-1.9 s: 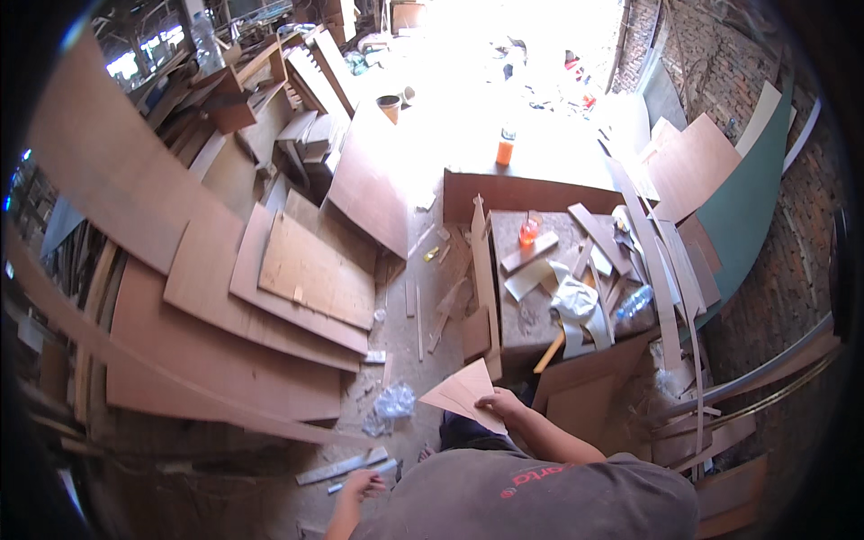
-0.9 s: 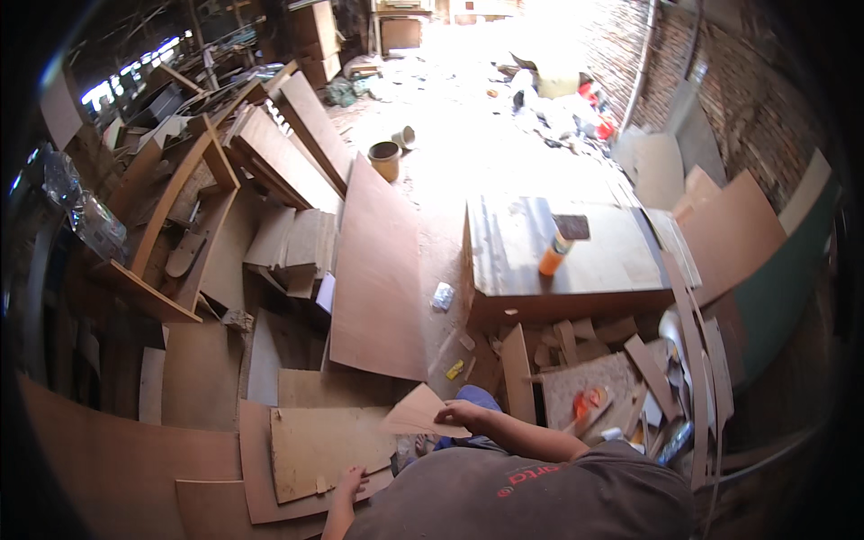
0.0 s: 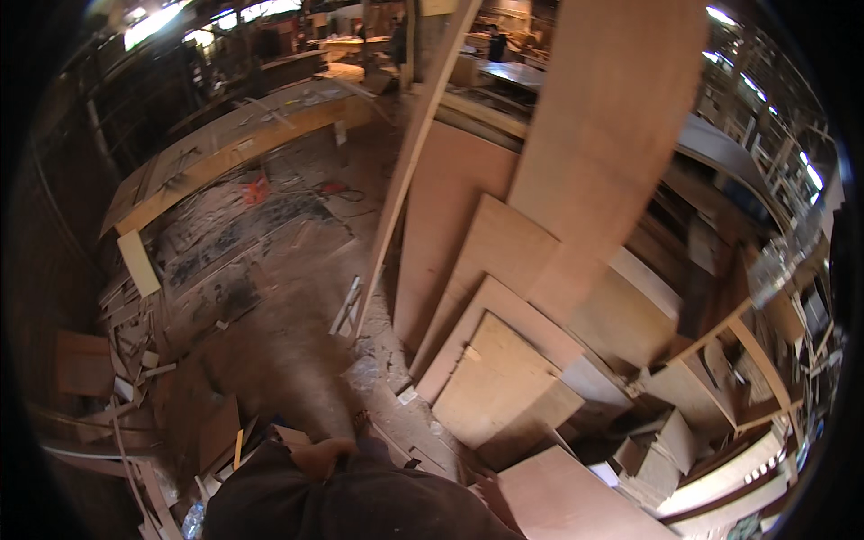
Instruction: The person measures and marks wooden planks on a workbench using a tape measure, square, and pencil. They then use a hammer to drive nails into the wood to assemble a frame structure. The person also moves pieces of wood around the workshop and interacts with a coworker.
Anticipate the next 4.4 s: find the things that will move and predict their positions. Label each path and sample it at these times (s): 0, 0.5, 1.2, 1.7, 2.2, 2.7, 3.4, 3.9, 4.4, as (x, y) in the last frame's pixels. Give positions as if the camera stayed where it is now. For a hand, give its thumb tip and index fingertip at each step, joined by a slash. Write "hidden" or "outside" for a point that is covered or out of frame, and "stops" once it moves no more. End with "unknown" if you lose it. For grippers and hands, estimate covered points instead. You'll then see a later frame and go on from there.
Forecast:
yellow tape measure: hidden (284, 103) (284, 103) (284, 103) (284, 103) (284, 103) (284, 103) (290, 107) (303, 94)
left hand: (371, 454)/(361, 459) (264, 399)/(263, 405) (237, 358)/(241, 362) (198, 311)/(200, 313) (188, 244)/(188, 246) (204, 220)/(203, 224) (202, 170)/(207, 172) (215, 169)/(217, 174) (219, 159)/(221, 165)
right hand: (458, 471)/(465, 460) (435, 383)/(437, 379) (337, 257)/(342, 260) (244, 234)/(248, 234) (291, 250)/(293, 252) (261, 142)/(263, 143) (283, 107)/(289, 104) (288, 110)/(294, 108) (302, 97)/(307, 95)

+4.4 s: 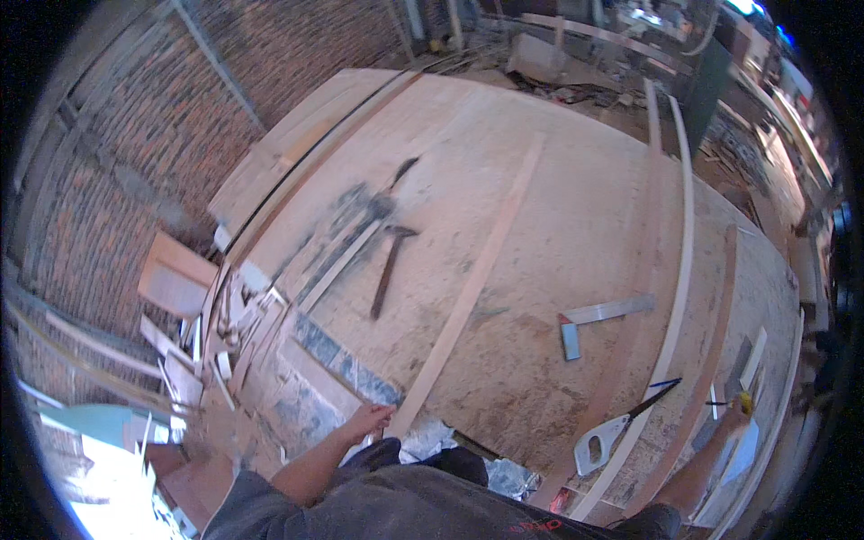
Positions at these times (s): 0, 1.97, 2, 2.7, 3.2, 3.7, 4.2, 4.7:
yellow tape measure: (744, 402) (450, 259) (454, 257) (461, 213) (453, 210) (435, 208) (427, 204) (431, 216)
long wooden saw fence board: (317, 154) (317, 154) (317, 154) (326, 172) (317, 173) (305, 173) (305, 164) (292, 169)
left hand: (392, 407)/(392, 416) (254, 224)/(250, 229) (252, 229)/(247, 234) (264, 274)/(277, 280) (260, 271)/(273, 278) (254, 263)/(265, 270) (250, 257)/(262, 263) (246, 264)/(247, 271)
right hand: (739, 394)/(746, 399) (451, 261)/(457, 262) (457, 257)/(462, 259) (460, 215)/(467, 217) (453, 214)/(459, 214) (433, 211)/(441, 213) (426, 207)/(432, 209) (433, 218)/(440, 220)

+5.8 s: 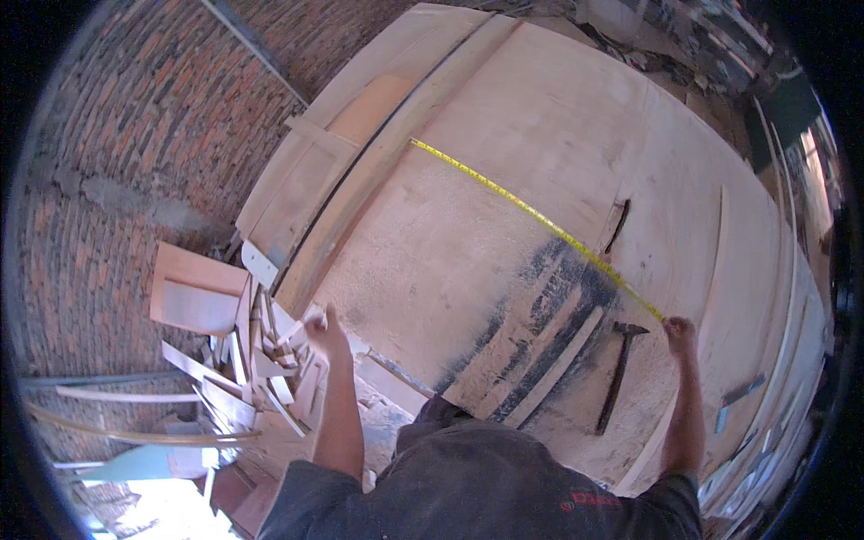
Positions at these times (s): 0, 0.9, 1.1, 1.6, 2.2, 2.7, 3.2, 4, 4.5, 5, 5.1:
yellow tape measure: (671, 325) (673, 295) (673, 293) (666, 287) (661, 285) (661, 284) (661, 286) (665, 418) (664, 443) stops
hammer with dark handle: (618, 373) (618, 373) (618, 373) (618, 373) (618, 373) (618, 373) (618, 373) (618, 373) (618, 373) (599, 346) (537, 327)
long wooden saw fence board: (382, 151) (394, 138) (391, 138) (385, 133) (382, 129) (383, 128) (386, 128) (371, 154) stops
left hand: (332, 306)/(324, 318) (324, 313)/(337, 309) (321, 313)/(334, 308) (313, 307)/(325, 302) (312, 305)/(320, 302) (316, 305)/(322, 302) (313, 305)/(322, 304) (314, 308)/(327, 306) (307, 373)/(292, 378) (304, 305)/(259, 290) (310, 287)/(265, 265)
right hand: (665, 323)/(671, 324) (666, 291)/(670, 291) (665, 289)/(669, 289) (658, 285)/(661, 286) (654, 283)/(657, 283) (653, 283)/(657, 283) (653, 284)/(655, 282) (659, 407)/(665, 406) (623, 383)/(641, 370) (584, 355)/(596, 353) (526, 340)/(537, 329)

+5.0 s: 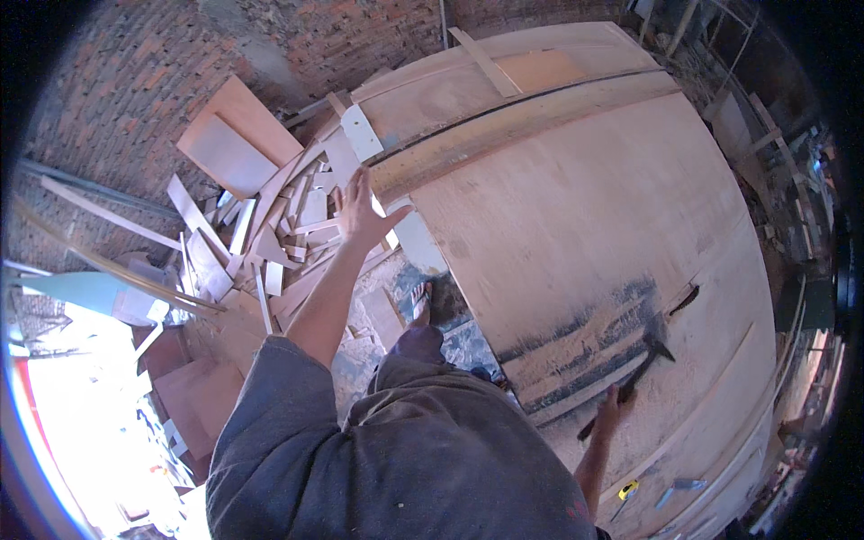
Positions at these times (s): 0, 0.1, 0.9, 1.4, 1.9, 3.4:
hammer with dark handle: (630, 382) (606, 341) (463, 164) (524, 174) (605, 97) (490, 92)
long wooden saw fence board: (527, 120) (527, 120) (510, 127) (517, 114) (545, 112) (577, 95)
left hand: (407, 209)/(364, 167) (420, 196)/(382, 147) (440, 187)/(414, 139) (457, 183)/(428, 130) (509, 159)/(486, 113) (515, 157)/(517, 130)
right hand: (616, 384)/(622, 387) (592, 348)/(601, 344) (469, 196)/(478, 177) (522, 206)/(536, 189) (598, 127)/(608, 109) (443, 478)/(448, 480)

